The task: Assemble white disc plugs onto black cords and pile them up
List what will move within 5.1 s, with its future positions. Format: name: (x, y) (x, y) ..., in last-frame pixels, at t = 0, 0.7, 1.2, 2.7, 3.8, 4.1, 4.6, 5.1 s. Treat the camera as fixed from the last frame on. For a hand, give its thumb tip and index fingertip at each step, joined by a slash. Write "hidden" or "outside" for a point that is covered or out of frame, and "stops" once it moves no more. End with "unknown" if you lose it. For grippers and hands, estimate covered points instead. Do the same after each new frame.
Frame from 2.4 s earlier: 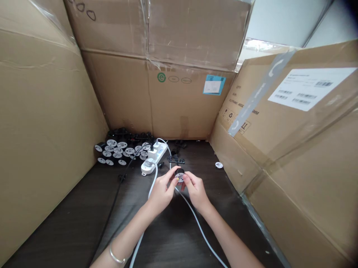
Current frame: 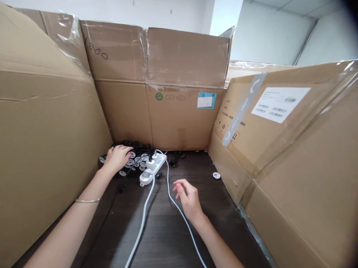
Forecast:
black corded socket: (172, 160) (178, 157) (183, 166) (177, 186) (176, 189) stops
white disc plug: (216, 175) (216, 175) hidden (183, 181) (182, 186) stops
left hand: (131, 154)/(132, 149) (179, 163)/(182, 159) (180, 172)/(186, 171) (177, 192)/(178, 180) stops
right hand: (178, 184)/(174, 187) (201, 177)/(204, 169) (203, 181)/(204, 175) (184, 188)/(181, 183) (181, 190)/(182, 181) (180, 190)/(178, 185) (178, 191)/(177, 185) (179, 190)/(178, 188)

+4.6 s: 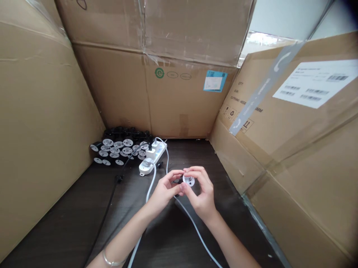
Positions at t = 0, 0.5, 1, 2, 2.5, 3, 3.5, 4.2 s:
black corded socket: (181, 182) (182, 181) (182, 181) (181, 181) (179, 175) stops
white disc plug: (189, 179) (190, 179) (187, 178) (182, 182) (179, 179) (179, 180) (180, 180) (179, 182)
left hand: (186, 185)/(185, 173) (186, 185)/(185, 173) (185, 184)/(184, 172) (184, 184)/(185, 172) (178, 181)/(180, 167) (175, 179)/(179, 164) (177, 179)/(181, 165) (176, 180)/(183, 171)
right hand: (186, 184)/(185, 178) (187, 183)/(186, 181) (190, 176)/(192, 168) (184, 181)/(181, 172) (183, 177)/(182, 168) (181, 179)/(179, 166) (182, 180)/(180, 171) (181, 180)/(179, 174)

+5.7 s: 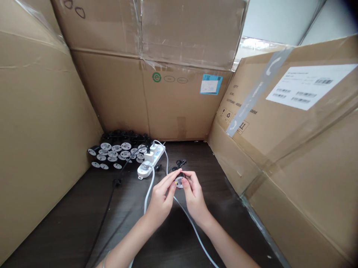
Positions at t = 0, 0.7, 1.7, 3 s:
black corded socket: (181, 177) (180, 178) (180, 180) (133, 139)
left hand: (176, 184)/(181, 171) (176, 184)/(181, 172) (175, 186)/(181, 175) (138, 139)/(139, 136)

